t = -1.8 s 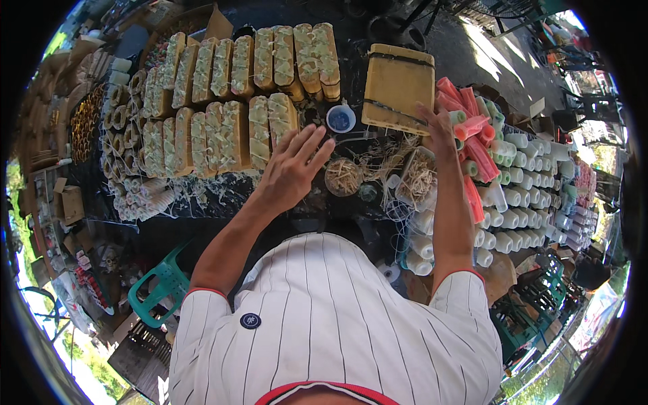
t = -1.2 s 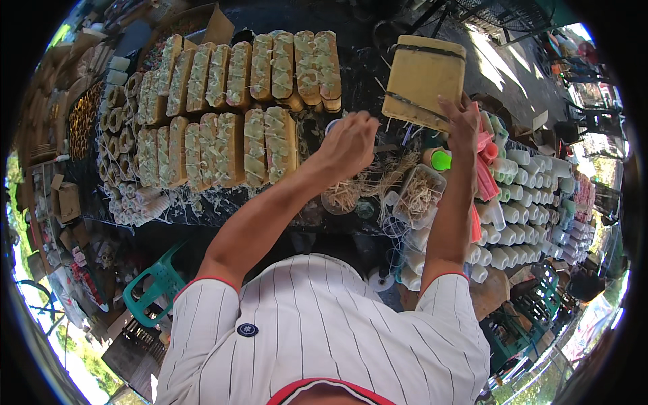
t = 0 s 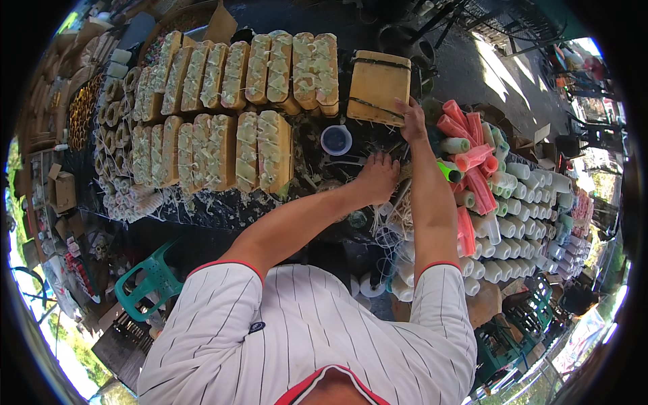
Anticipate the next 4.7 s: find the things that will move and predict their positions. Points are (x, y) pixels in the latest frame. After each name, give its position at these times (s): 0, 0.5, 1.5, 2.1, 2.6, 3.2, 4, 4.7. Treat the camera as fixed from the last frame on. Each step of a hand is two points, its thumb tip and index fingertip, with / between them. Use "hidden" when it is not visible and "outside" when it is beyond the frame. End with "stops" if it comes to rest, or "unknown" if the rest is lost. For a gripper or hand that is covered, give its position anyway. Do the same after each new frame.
yellow mold with two black bands: (380, 89) (283, 144) (283, 144) (283, 144) (283, 144) (283, 144) hidden hidden
yellow mold with green candles: (327, 73) (327, 73) (350, 72) (360, 106) (219, 250) (213, 207) (217, 214) (212, 220)
flat metal scraper: hidden hidden hidden hidden hidden hidden (262, 226) (238, 227)
black rubber band: hidden hidden hidden (381, 87) (218, 248) (214, 203) hidden hidden
left hand: (388, 187)/(392, 161) (295, 231)/(293, 211) (309, 100)/(311, 66) (307, 103)/(293, 60) (203, 258)/(201, 231) (198, 220)/(196, 199) (218, 224)/(215, 207) (223, 230)/(220, 222)
right hand: (397, 97)/(396, 92) (329, 82)/(356, 58) (350, 86)/(373, 50) (384, 132)/(417, 90) (242, 274)/(240, 235) (268, 202)/(286, 190) (263, 234)/(268, 226) (239, 242)/(241, 229)

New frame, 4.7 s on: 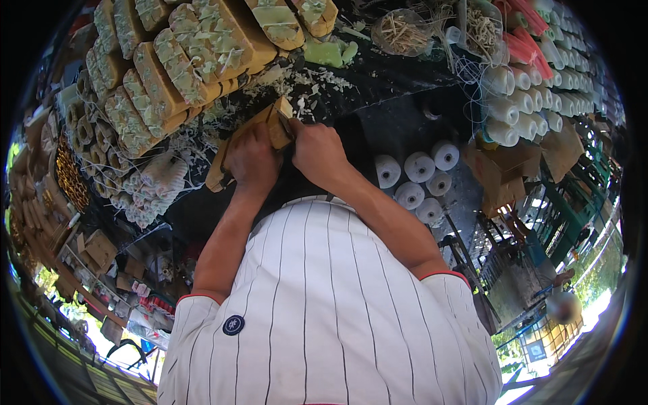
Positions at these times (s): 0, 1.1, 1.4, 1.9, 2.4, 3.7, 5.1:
flat metal scraper: (291, 128) (288, 112) (290, 113) (291, 117) (291, 118) (305, 151) (296, 158)
black rubber band: hidden hidden hidden hidden hidden (276, 135) (287, 120)
left hand: (274, 144)/(264, 135) (273, 146)/(261, 135) (272, 145)/(259, 131) (269, 145)/(258, 129) (269, 145)/(259, 130) (253, 161)/(250, 149) (271, 149)/(263, 138)
right hand: (302, 146)/(296, 129) (298, 137)/(294, 124) (301, 136)/(297, 127) (298, 130)/(301, 127) (301, 128)/(300, 123) (333, 163)/(313, 137) (316, 166)/(316, 138)

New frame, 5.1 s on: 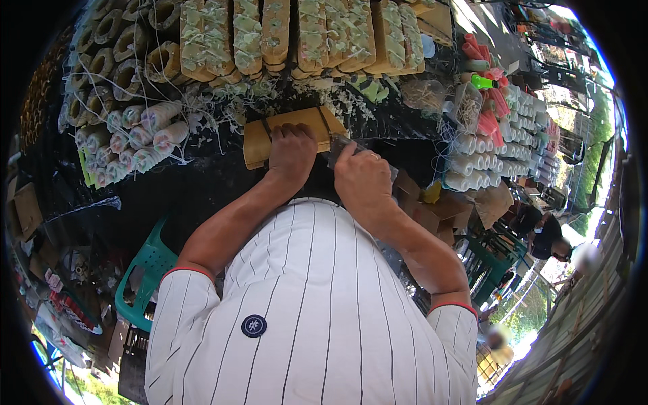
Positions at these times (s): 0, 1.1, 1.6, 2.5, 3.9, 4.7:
yellow mold with green candles: (294, 137) (295, 131) (314, 138) (317, 140) (293, 129) (306, 130)
flat metal scraper: (344, 153) (388, 120) (350, 159) (364, 110) stops
black rubber band: (326, 124) (323, 131) (347, 136) (346, 137) hidden hidden
black rubber band: (267, 129) (266, 122) (289, 122) (285, 126) hidden hidden
left hand: (297, 144)/(295, 131) (263, 150)/(268, 129) (303, 156)/(299, 139) (294, 159)/(301, 141) (269, 147)/(267, 121) (288, 145)/(283, 118)
right hand: (351, 166)/(358, 144) (379, 118)/(383, 112) (354, 180)/(355, 173) (367, 111)/(365, 99) (327, 139)/(323, 116) (341, 114)/(344, 119)

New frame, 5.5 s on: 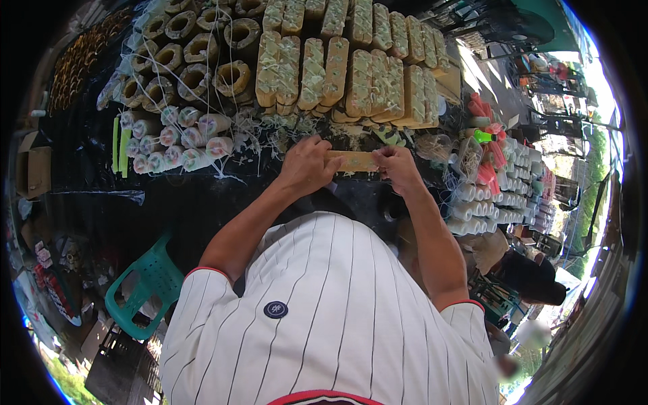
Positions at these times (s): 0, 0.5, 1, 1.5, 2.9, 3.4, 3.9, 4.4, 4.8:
yellow mold with green candles: (347, 161) (348, 157) (336, 156) (327, 152) (301, 167) (327, 183) (336, 170) (329, 178) (326, 157)
black rubber band: hidden hidden (375, 117) (374, 162) hidden hidden hidden hidden hidden
left hand: (345, 167)/(329, 148) (336, 162)/(332, 143) (324, 171)/(315, 131) (309, 167)/(310, 136) (292, 175)/(277, 158) (306, 198)/(318, 174) (320, 160)/(321, 130) (310, 162)/(307, 163) (296, 134)/(296, 146)
right hand: (372, 150)/(376, 157) (335, 163)/(344, 162) (383, 125)/(392, 124) (367, 162)/(372, 156) (389, 148)/(393, 151) (336, 189)/(338, 153) (343, 190)/(342, 169) (348, 163)/(335, 164) (351, 143)/(333, 147)

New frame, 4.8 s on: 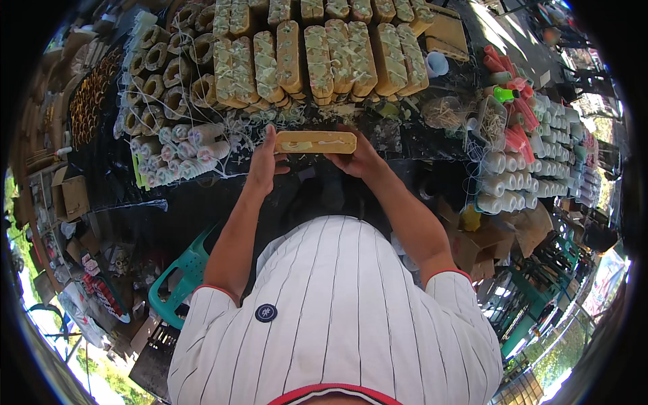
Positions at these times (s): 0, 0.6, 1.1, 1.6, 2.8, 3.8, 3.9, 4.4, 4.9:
yellow mold with green candles: (316, 143) (311, 141) (312, 142) (310, 140) (309, 141) (312, 154) (312, 153) (311, 175) (256, 199)
empty grooved yellow mold half: hidden hidden hidden hidden hidden (311, 144) (311, 144) (310, 124) (353, 65)
flat metal scraper: (384, 137) (373, 118) (373, 123) (379, 125) (386, 146) hidden hidden hidden (365, 141)
left hand: (273, 128)/(284, 138) (290, 132)/(289, 133) (299, 131)/(284, 133) (301, 130)/(286, 135) (301, 132)/(284, 137) (300, 143)/(280, 138) (300, 145)/(280, 139) (310, 185)/(294, 175) (233, 239)/(220, 207)
right hand: (343, 123)/(326, 131) (368, 144)/(369, 110) (374, 150)/(370, 120) (375, 139)/(374, 117) (375, 145)/(381, 139) (343, 147)/(340, 126) (339, 144)/(332, 134) (332, 130)/(330, 119) (377, 12)/(368, 14)

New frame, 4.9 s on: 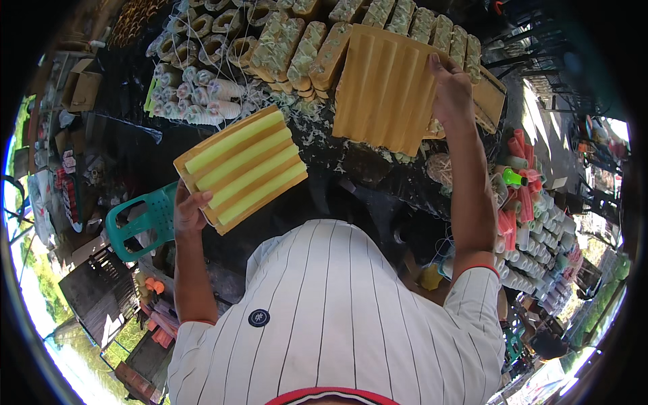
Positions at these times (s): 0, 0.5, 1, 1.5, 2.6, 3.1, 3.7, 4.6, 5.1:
yellow mold with green candles: (242, 168) (287, 69) (316, 60) (325, 66) (324, 64) (322, 61) (321, 65) (318, 71) (312, 60)
empty grooved yellow mold half: (387, 90) (413, 81) (403, 69) stops
left hand: (204, 195)/(207, 160) (277, 13)/(293, 27) outside/(333, 17) (342, 8)/(343, 10) (314, 7)/(315, 8) (317, 3)/(316, 4) (333, 16)/(328, 10) (340, 25)/(336, 21) (326, 18)/outside
right hand: (434, 53)/(425, 52) (438, 50)/(447, 58) (365, 45)/(381, 41) (348, 44)/(360, 39) (360, 24)/(359, 22) (354, 16)/(354, 11) (357, 18)/(358, 13) (357, 23)/(363, 22) (321, 118)/(329, 53)

